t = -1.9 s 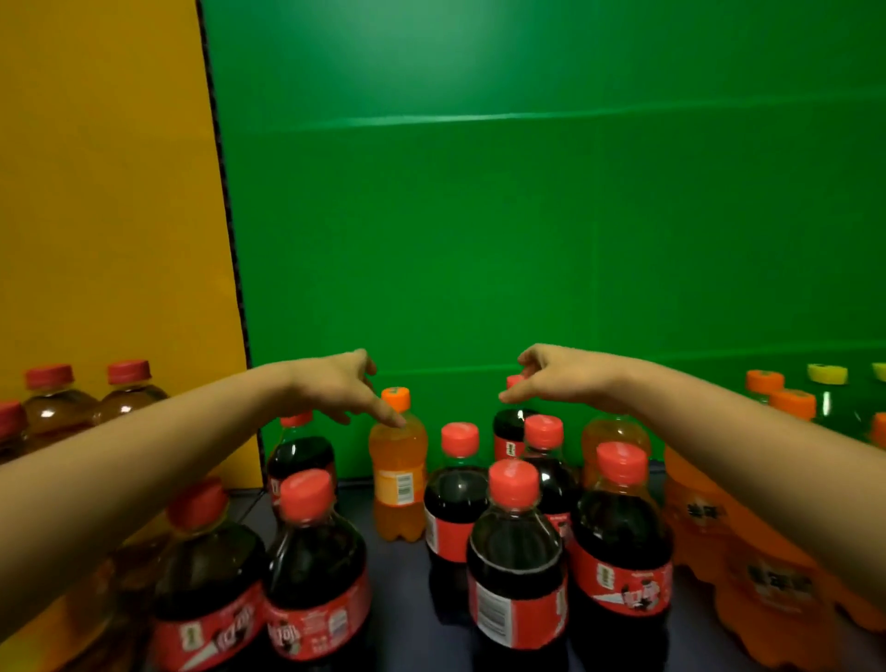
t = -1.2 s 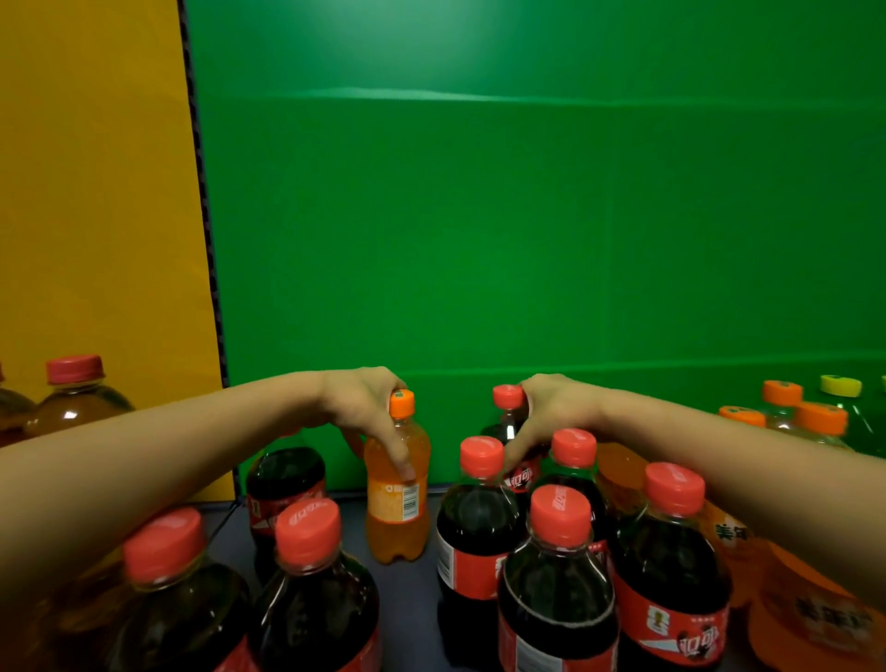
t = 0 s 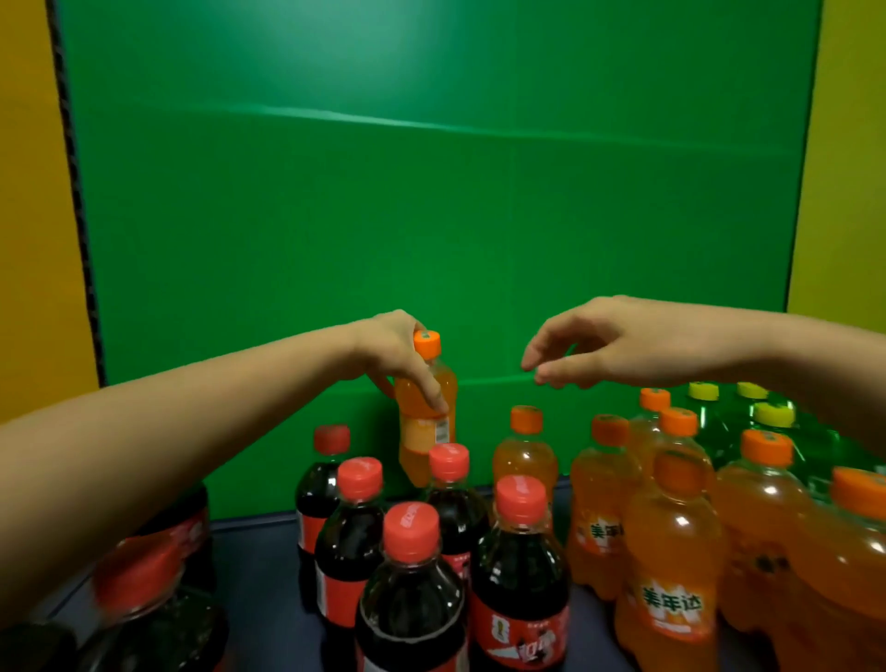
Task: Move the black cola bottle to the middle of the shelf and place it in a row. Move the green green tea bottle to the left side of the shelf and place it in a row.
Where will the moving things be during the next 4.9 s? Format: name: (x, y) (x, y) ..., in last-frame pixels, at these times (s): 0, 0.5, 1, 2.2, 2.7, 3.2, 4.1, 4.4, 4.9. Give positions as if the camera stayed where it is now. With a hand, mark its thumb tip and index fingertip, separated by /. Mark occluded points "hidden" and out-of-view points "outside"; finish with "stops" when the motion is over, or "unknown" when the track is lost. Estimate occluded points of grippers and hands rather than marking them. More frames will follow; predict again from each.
orange soda bottle: (426, 413) (458, 451) (458, 454) hidden hidden hidden hidden hidden hidden
left hand: (443, 404)/(433, 369) (457, 474)/(462, 437) (465, 403)/(431, 390) unknown
right hand: (530, 372)/(515, 372) (691, 446)/(671, 439) (650, 416)/(621, 407) unknown

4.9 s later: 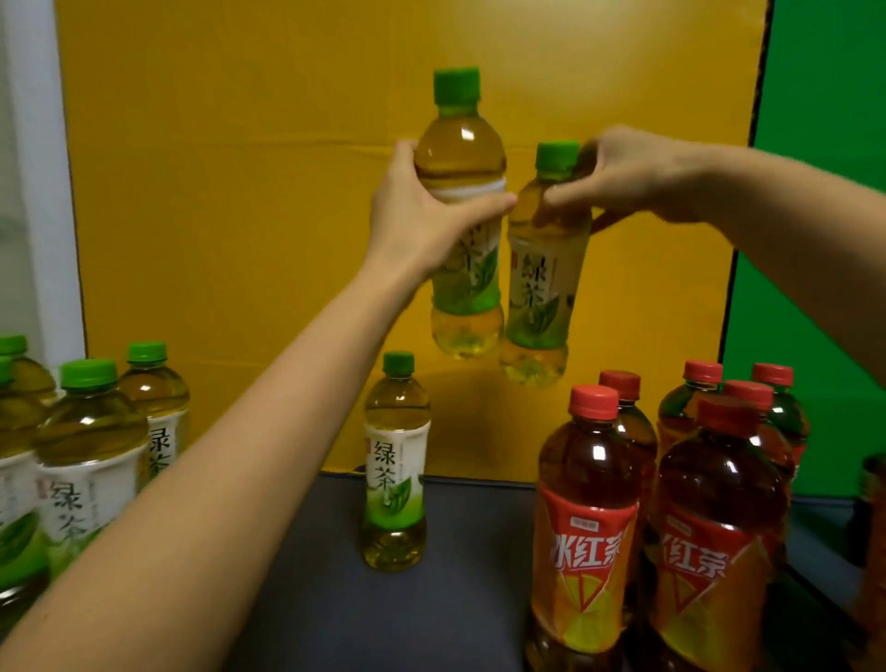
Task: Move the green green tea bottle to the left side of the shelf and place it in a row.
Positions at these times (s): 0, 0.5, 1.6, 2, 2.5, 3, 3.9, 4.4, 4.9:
green tea bottle: (396, 463) (396, 463) (396, 463) (396, 463) (393, 460) (400, 458) (343, 427) stops
green tea bottle: (464, 215) (248, 380) (243, 478) (236, 459) (229, 457) stops
green tea bottle: (545, 266) (391, 378) (315, 496) (314, 465) (313, 457) (341, 450) (352, 399) stops
green tea bottle: outside outside outside outside outside outside outside (11, 495) (139, 498)
green tea bottle: (91, 485) (91, 485) (91, 485) (91, 485) (91, 485) (91, 485) (103, 494) (154, 494) (387, 508)
left hand: (521, 202)/(449, 159) (306, 354)/(289, 287) (269, 530)/(235, 464) (264, 500)/(196, 437) (324, 520)/(279, 451) (348, 497)/(311, 449) (4, 549)/outside (55, 533)/(18, 489) (171, 544)/(157, 477)
right hand: (524, 205)/(528, 208) (363, 290)/(378, 294) (284, 560)/(321, 491) (292, 516)/(329, 467) (363, 518)/(427, 453) (378, 515)/(423, 461) (27, 567)/(156, 454) (65, 547)/(163, 462) (334, 555)/(385, 472)

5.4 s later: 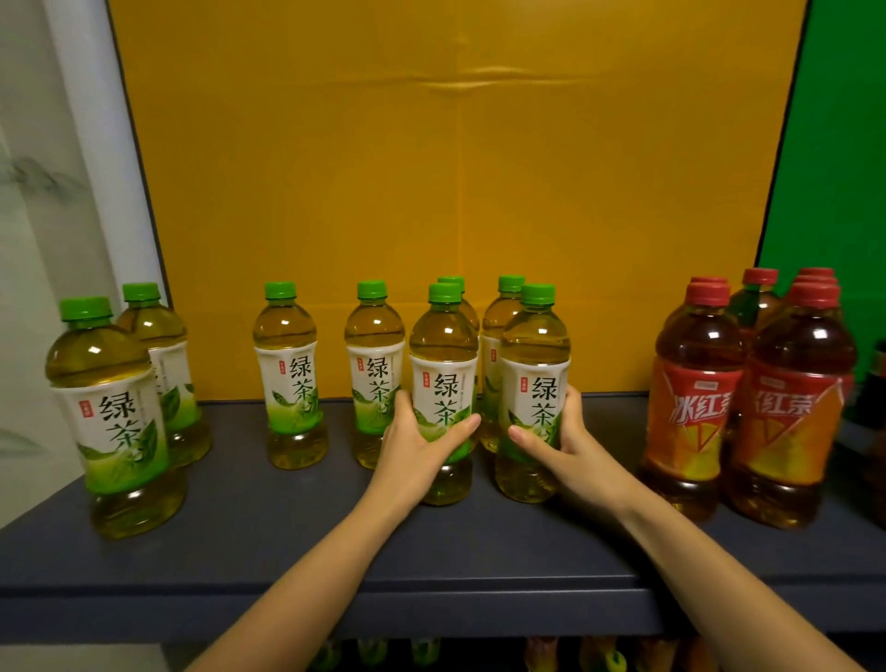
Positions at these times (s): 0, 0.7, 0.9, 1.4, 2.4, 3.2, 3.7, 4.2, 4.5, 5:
green tea bottle: (374, 374) (374, 374) (374, 374) (374, 374) (391, 368) (379, 309) stops
green tea bottle: (111, 418) (111, 418) (111, 418) (111, 418) (111, 418) (114, 418) (237, 404) (365, 401) (376, 396) (372, 395)
green tea bottle: (163, 371) (163, 371) (163, 371) (163, 371) (163, 371) (163, 371) (163, 371) (120, 375) (145, 386) (247, 401)
green tea bottle: (288, 376) (288, 376) (288, 376) (291, 374) (327, 371) (329, 312) stops
left hand: (478, 418)/(438, 378) (490, 432)/(454, 380) (433, 415)/(409, 395) (317, 416)/(255, 382) (345, 421)/(322, 387) (17, 490)/outside (146, 437)/(98, 400) (203, 430)/(177, 403) (216, 427)/(198, 405) (301, 455)/(284, 419)
right hand: (507, 430)/(535, 372) (501, 427)/(518, 376) (536, 411)/(560, 372) (361, 438)/(398, 375) (364, 424)/(399, 405) (54, 499)/(147, 422) (185, 467)/(256, 418) (316, 448)/(376, 419) (332, 437)/(396, 401) (352, 448)/(396, 395)

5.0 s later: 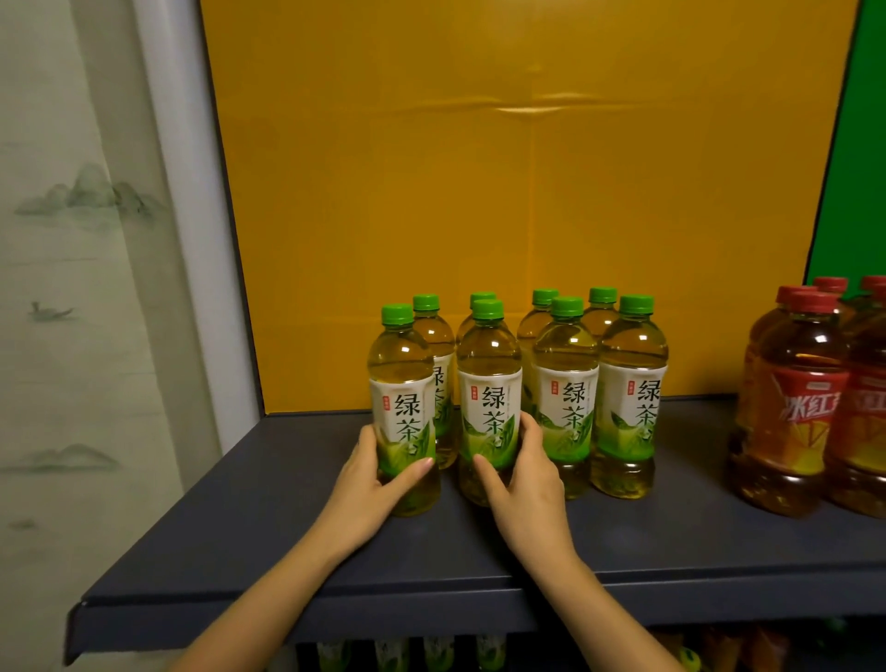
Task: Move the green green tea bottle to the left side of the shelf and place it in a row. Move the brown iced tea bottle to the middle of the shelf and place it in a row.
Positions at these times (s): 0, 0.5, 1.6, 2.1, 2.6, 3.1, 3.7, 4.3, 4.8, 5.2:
green tea bottle: (403, 409) (427, 403) stops
brown iced tea bottle: (795, 402) (795, 402) (795, 402) (795, 402) (783, 404) (695, 388) (660, 370) (654, 367) (703, 310) (703, 310)
brown iced tea bottle: hidden hidden (776, 347) (776, 347) (776, 347) (771, 368) (714, 365) (700, 363) (735, 306) (735, 306)
left hand: (430, 460)/(406, 427) (455, 455)/(425, 423) (471, 444)/(401, 375) (622, 454)/(619, 442) (842, 471)/(749, 390) (742, 434)/(684, 395) (700, 411)/(644, 387) (681, 409)/(630, 379) (779, 441)/(765, 396) outside/(874, 418)
right hand: (476, 452)/(510, 401) (480, 452)/(527, 393) (591, 434)/(618, 389) (793, 443)/(797, 411) outside (776, 445)/(813, 388) (703, 409)/(755, 384) (688, 402)/(726, 381) (827, 429)/(820, 385) outside

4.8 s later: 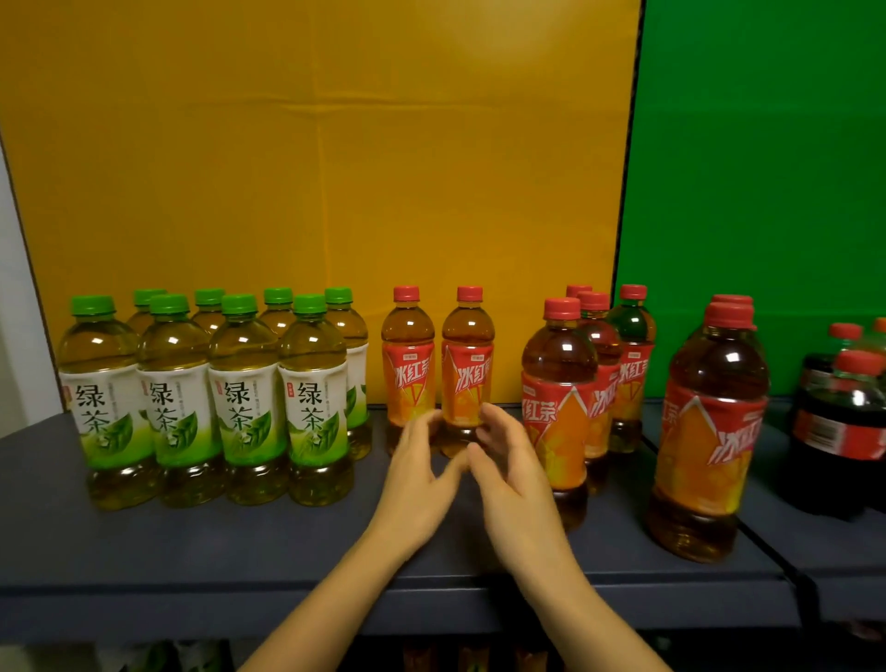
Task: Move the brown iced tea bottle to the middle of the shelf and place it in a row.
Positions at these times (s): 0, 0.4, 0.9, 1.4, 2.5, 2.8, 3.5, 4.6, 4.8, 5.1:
brown iced tea bottle: (558, 412) (558, 415) (467, 411) (407, 395) stops
brown iced tea bottle: (599, 388) (599, 388) (584, 394) (511, 400) (470, 391) stops
brown iced tea bottle: (577, 292) (577, 292) (577, 292) (577, 292) (577, 292) (577, 292) (573, 362) (527, 362) (525, 361) (529, 368)
brown iced tea bottle: (630, 369) (630, 369) (630, 369) (630, 369) (630, 369) (630, 369) (627, 355) (597, 355) (600, 354) (678, 350)
left hand: (467, 450)/(458, 404) (576, 483)/(553, 429) (488, 467)/(457, 416) (430, 451)/(394, 408) (428, 438)/(379, 396) (495, 455)/(491, 446) (599, 427)/(555, 397) (542, 427)/(495, 386) (543, 423)/(488, 383) (550, 423)/(500, 386)
right hand: (467, 439)/(471, 393) (604, 415)/(604, 384) (548, 431)/(606, 388) (470, 435)/(532, 397) (472, 410)/(505, 392) (563, 409)/(591, 385) (607, 419)/(634, 405) (554, 419)/(605, 400) (550, 419)/(610, 401) (550, 411)/(601, 368)

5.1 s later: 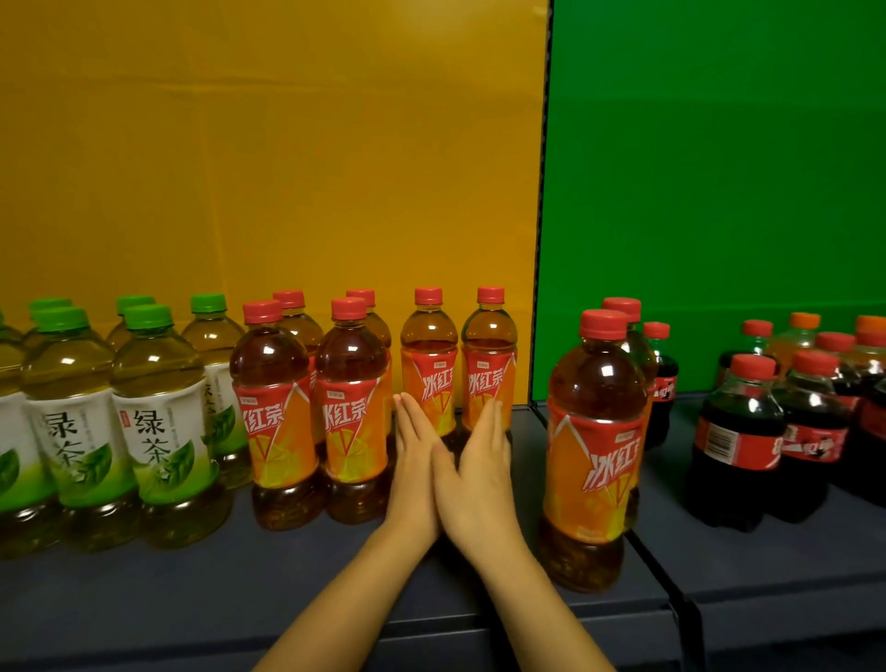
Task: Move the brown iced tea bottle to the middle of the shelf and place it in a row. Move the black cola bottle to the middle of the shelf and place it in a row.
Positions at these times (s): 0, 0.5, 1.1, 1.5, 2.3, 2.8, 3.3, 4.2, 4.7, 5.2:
brown iced tea bottle: (594, 450) (592, 445) (767, 466) (702, 437) (510, 412) (505, 405) (506, 407) (498, 406) (504, 402) (504, 402)
brown iced tea bottle: (634, 346) (634, 346) (631, 423) (546, 426) (439, 419) (439, 409) stops
left hand: (450, 439)/(398, 399) (537, 470)/(521, 428) (666, 493)/(599, 424) (566, 476)/(498, 429) (467, 477)/(397, 414) (465, 453)/(394, 398) (333, 452)/(214, 404) (324, 455)/(245, 386) (621, 461)/(606, 430) (650, 397)/(614, 370)
right hand: (438, 430)/(498, 379) (524, 509)/(627, 436) (685, 510)/(764, 464) (630, 482)/(694, 442) (479, 450)/(531, 403) (483, 446)/(525, 399) (456, 451)/(515, 387) (494, 427)/(525, 385) (747, 445)/(789, 380) (703, 465)/(786, 392)

